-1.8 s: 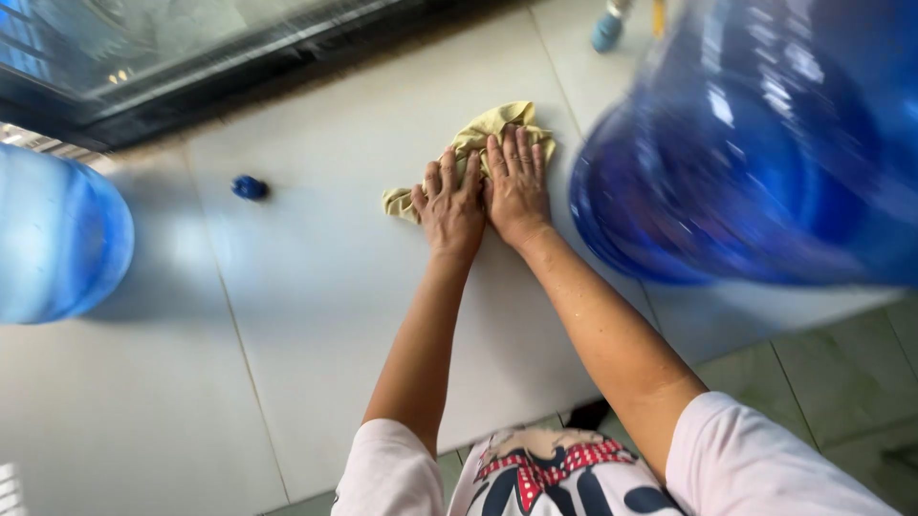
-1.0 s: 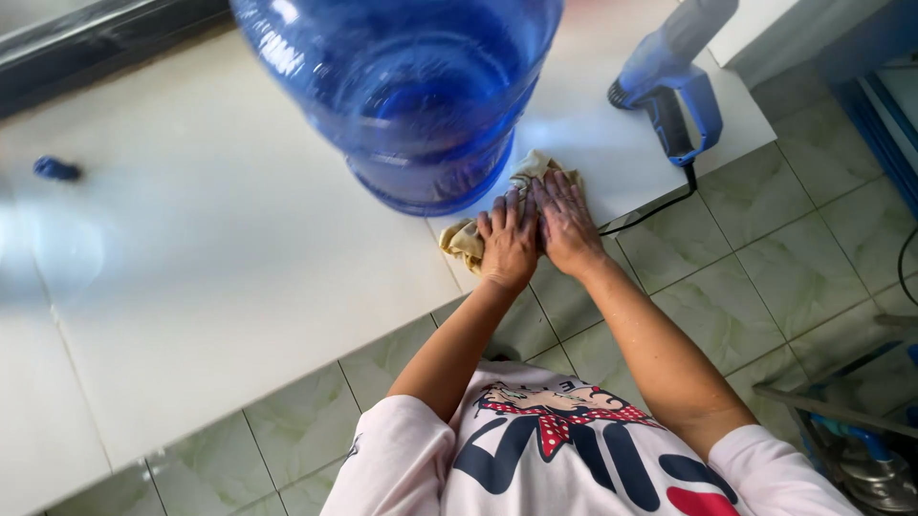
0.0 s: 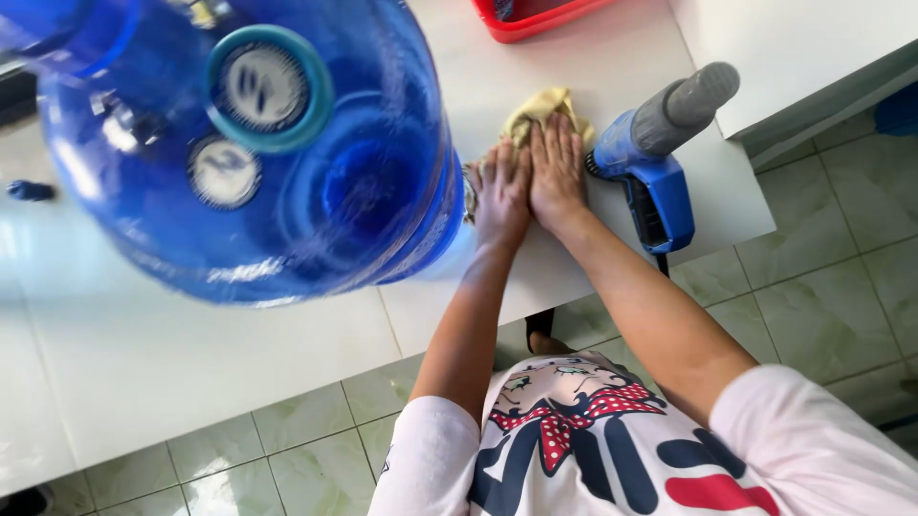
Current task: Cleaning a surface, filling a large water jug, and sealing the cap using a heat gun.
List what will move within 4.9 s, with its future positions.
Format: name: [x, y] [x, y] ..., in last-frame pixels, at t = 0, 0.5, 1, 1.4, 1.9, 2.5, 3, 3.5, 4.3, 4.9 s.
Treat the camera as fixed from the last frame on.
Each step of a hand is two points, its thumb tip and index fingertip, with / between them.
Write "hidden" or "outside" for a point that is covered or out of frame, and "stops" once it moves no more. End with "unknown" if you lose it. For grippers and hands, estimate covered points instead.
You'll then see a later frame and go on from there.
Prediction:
yellow cleaning cloth: [528, 132] [453, 286] [328, 344] [398, 358] [475, 260] [485, 169] [541, 277] [672, 371] [667, 173] [711, 280]
left hand: [520, 180]/[524, 147] [457, 331]/[460, 300] [344, 377]/[336, 357] [445, 354]/[440, 328] [528, 224]/[503, 185] [513, 213]/[497, 179] [548, 326]/[554, 299] [675, 387]/[687, 363] [719, 227]/[686, 195] [736, 345]/[744, 316]
right hand: [530, 158]/[538, 120] [468, 313]/[470, 267] [348, 355]/[331, 321] [453, 342]/[432, 312] [507, 190]/[492, 161] [505, 176]/[490, 149] [557, 299]/[546, 268] [702, 369]/[683, 342] [664, 185]/[649, 152] [726, 306]/[707, 281]

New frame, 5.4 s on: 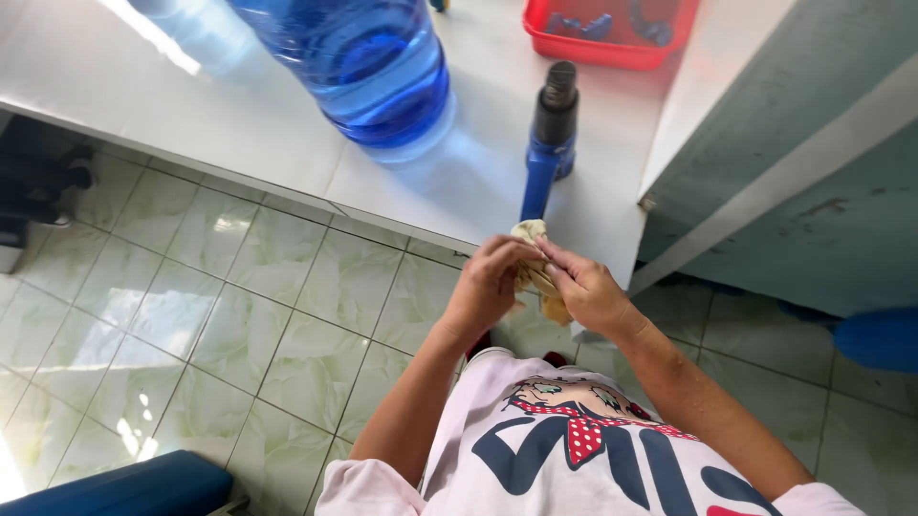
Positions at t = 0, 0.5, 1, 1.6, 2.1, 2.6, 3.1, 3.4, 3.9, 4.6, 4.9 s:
yellow cleaning cloth: [534, 261] [505, 185] [523, 81] outside [504, 20] [470, 148] [484, 176] [500, 168] [549, 174] [538, 195] [535, 185]
blue heat gun: [551, 140] [551, 140] [551, 140] [551, 140] [551, 140] [551, 140] [551, 140] [551, 140] [569, 121] [647, 149] [647, 149]
left hand: [514, 273]/[536, 254] [482, 241]/[485, 195] [501, 152]/[498, 112] [545, 61]/[521, 37] [517, 72]/[513, 71] [435, 220]/[438, 186] [474, 202]/[470, 182] [494, 182]/[487, 164] [539, 191]/[547, 160] [527, 192]/[515, 165] [513, 208]/[509, 171]
right hand: [551, 269]/[536, 242] [482, 217]/[502, 177] [512, 96]/[523, 66] outside [477, 37]/[486, 8] [478, 159]/[476, 137] [480, 199]/[501, 169] [494, 187]/[502, 158] [555, 194]/[586, 177] [546, 213]/[571, 181] [516, 226]/[554, 192]

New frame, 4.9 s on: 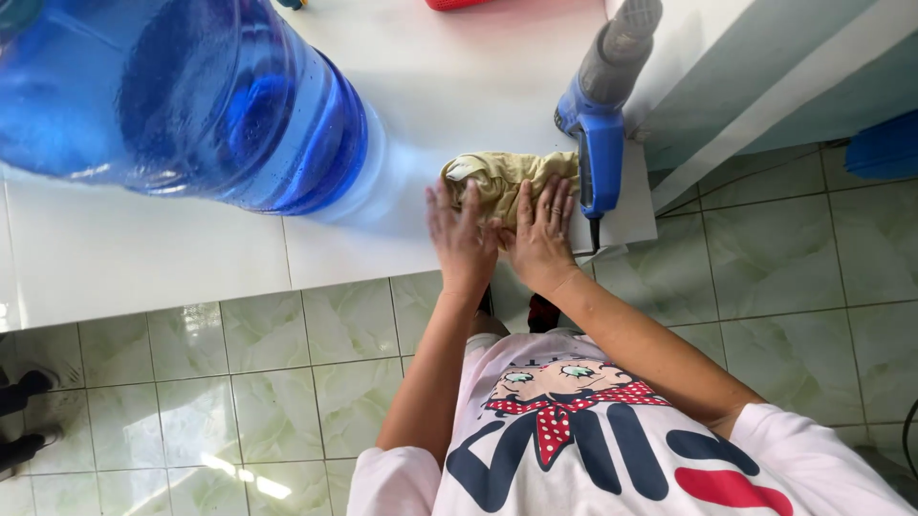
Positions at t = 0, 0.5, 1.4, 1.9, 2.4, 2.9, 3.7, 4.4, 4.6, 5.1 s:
yellow cleaning cloth: [505, 181] [506, 10] [504, 232] [457, 212] [446, 160] [501, 141] [497, 59] [454, 191] [443, 228] [445, 145]
left hand: [492, 218]/[471, 182] [479, 34]/outside [479, 246]/[474, 230] [433, 136]/[433, 138] [419, 69]/[418, 64] [444, 158]/[454, 128] [481, 94]/[487, 62] [415, 239]/[437, 210] [409, 273]/[429, 249] [436, 177]/[437, 144]
right hand: [502, 231]/[528, 177] [499, 61]/[516, 4] [512, 242]/[510, 215] [481, 151]/[487, 144] [446, 70]/[460, 84] [581, 54]/[554, 75] [500, 88]/[503, 55] [467, 235]/[459, 207] [465, 263]/[453, 237] [455, 167]/[450, 140]

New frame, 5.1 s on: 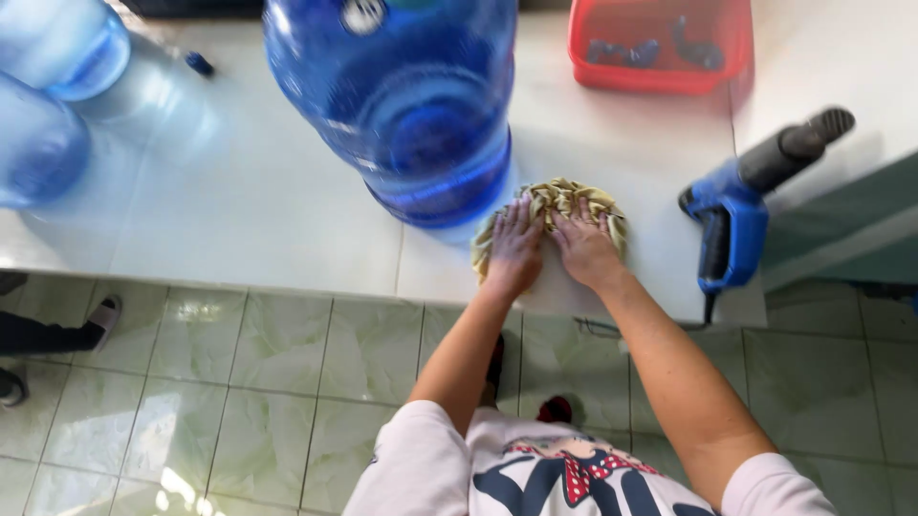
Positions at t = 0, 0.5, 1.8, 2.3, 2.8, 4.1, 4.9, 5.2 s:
yellow cleaning cloth: [552, 212] [563, 144] [576, 207] [559, 245] stops
teal jug cap: outside outside outside outside outside [332, 32] [319, 25] [294, 19]
left hand: [531, 238]/[541, 209] [547, 169]/[542, 143] [558, 227]/[548, 209] [491, 112]/[455, 47] [368, 9]/outside [369, 23]/outside [354, 14]/[278, 3] [325, 5]/outside
right hand: [554, 234]/[552, 209] [556, 165]/[558, 146] [548, 248]/[554, 202] [467, 120]/[469, 39] [433, 19]/[432, 18] unknown

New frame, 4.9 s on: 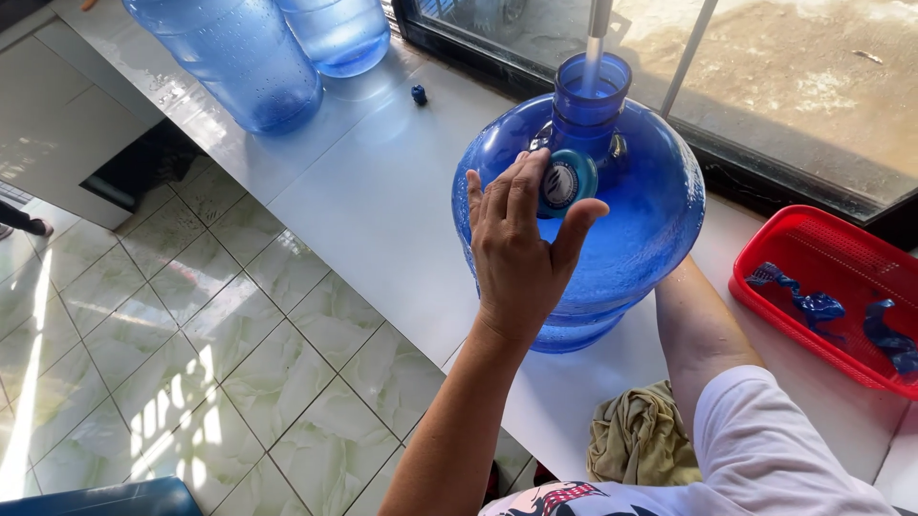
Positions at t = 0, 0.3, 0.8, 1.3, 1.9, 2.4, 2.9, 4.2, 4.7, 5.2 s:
teal jug cap: [565, 182] [549, 177] [525, 170] [515, 170] [510, 163] [514, 149] [513, 148] [513, 153] [522, 154] [529, 153]
left hand: [604, 208]/[546, 157] [586, 196]/[525, 142] [552, 192]/[517, 138] [554, 194]/[502, 134] [543, 190]/[518, 173] [541, 183]/[519, 165] [538, 184]/[518, 168] [550, 186]/[521, 165] [570, 190]/[519, 164] [586, 194]/[518, 160]

